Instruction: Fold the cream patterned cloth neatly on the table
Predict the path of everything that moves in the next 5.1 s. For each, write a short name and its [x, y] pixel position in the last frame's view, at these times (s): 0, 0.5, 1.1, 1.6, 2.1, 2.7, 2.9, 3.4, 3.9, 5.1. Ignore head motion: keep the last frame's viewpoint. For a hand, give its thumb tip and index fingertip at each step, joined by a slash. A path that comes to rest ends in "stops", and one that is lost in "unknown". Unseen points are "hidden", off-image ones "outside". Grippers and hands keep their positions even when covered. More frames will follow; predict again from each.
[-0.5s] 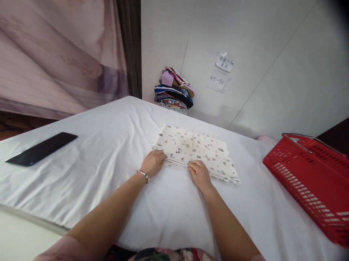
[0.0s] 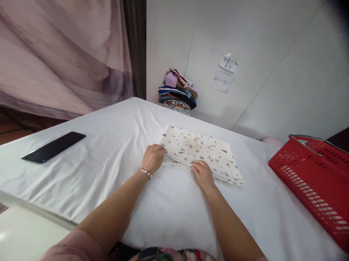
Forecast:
left hand: [161, 154]/[168, 154] [161, 156]/[166, 158] [177, 162]/[179, 162] [176, 160]/[176, 164] [177, 165]/[177, 165] [178, 163]/[177, 164] [179, 161]/[178, 163] [178, 160]/[177, 162] [180, 163]/[182, 162] [180, 164]/[185, 165]

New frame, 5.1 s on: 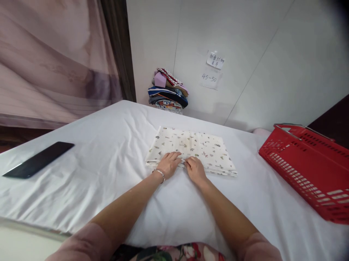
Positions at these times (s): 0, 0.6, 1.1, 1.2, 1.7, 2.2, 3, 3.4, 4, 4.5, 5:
right hand: [186, 162]/[184, 163] [186, 161]/[183, 161] [186, 168]/[183, 161] [187, 167]/[183, 160] [189, 166]/[185, 163] [224, 174]/[217, 165] [215, 169]/[212, 169] [214, 169]/[211, 169] [218, 171]/[213, 172] [208, 169]/[205, 168] [210, 170]/[206, 168]

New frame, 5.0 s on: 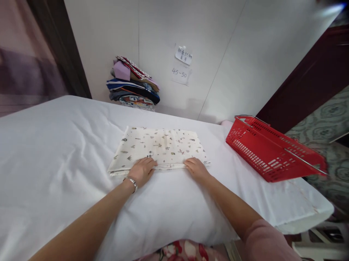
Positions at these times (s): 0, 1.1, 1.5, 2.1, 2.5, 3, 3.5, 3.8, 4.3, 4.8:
cream patterned cloth: [161, 149] [160, 148] [159, 149] [167, 151] [169, 151] [172, 153] [175, 152] stops
left hand: [152, 168]/[157, 167] [152, 167]/[156, 166] [152, 167]/[156, 166] [153, 171]/[157, 168] [153, 171]/[156, 163] [150, 171]/[153, 166] [116, 172]/[121, 169] [110, 178]/[112, 170] [108, 179]/[111, 178] [108, 177]/[108, 173]
right hand: [187, 166]/[183, 165] [212, 160]/[208, 160] [209, 159]/[210, 166] [191, 171]/[189, 162] [164, 173]/[157, 166] [157, 170]/[151, 168] [158, 169]/[150, 167] [158, 170]/[149, 169] stops

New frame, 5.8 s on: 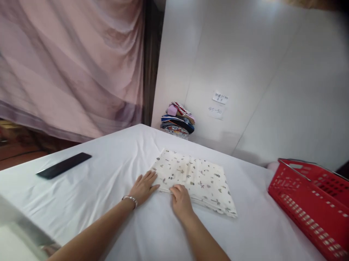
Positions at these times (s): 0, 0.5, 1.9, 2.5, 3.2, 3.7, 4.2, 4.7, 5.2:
cream patterned cloth: [193, 178] [188, 174] [189, 175] [209, 181] [210, 180] [210, 181] [210, 182] [186, 186] [181, 179]
left hand: [158, 185]/[159, 175] [157, 185]/[159, 175] [163, 161]/[163, 166] [230, 182]/[226, 182] [204, 184]/[202, 178] [199, 180]/[195, 174] unknown
right hand: [175, 196]/[168, 191] [215, 184]/[217, 178] [191, 178]/[192, 173] [227, 174]/[217, 176] [222, 179]/[223, 177] [228, 182]/[228, 182] [226, 184]/[226, 187] [217, 179]/[217, 176] [207, 188]/[207, 186]

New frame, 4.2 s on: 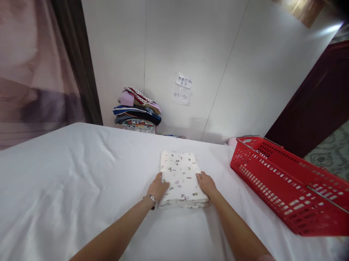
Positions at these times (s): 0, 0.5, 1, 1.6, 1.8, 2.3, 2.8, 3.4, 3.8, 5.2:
cream patterned cloth: [182, 177] [154, 194] [146, 188] [148, 189] [146, 189] [146, 192] [147, 192] [145, 193] [143, 196] [143, 195]
right hand: [197, 175]/[198, 177] [188, 174]/[188, 170] [179, 188]/[179, 184] [180, 189]/[181, 182] [181, 191]/[182, 182] [182, 193]/[180, 188] [181, 196]/[179, 190] [175, 205]/[171, 196] [175, 204]/[173, 195] [171, 192]/[167, 189]

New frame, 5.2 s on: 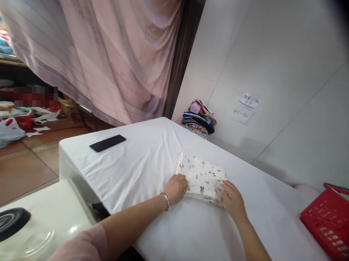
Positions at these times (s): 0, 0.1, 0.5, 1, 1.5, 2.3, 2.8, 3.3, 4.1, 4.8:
left hand: [187, 185]/[185, 189] [187, 185]/[185, 189] [186, 186]/[186, 189] [185, 186]/[185, 189] [186, 184]/[185, 188] [182, 166]/[183, 158] [191, 173]/[192, 169] [201, 192]/[203, 190] [173, 173]/[176, 172] [175, 177]/[177, 177]
right hand: [224, 191]/[219, 186] [208, 175]/[205, 169] [182, 162]/[183, 156] [180, 162]/[182, 156] [206, 170]/[210, 164] [221, 188]/[226, 182] [229, 205]/[226, 200] [224, 206]/[223, 198] [220, 214]/[215, 204] [214, 214]/[209, 202]

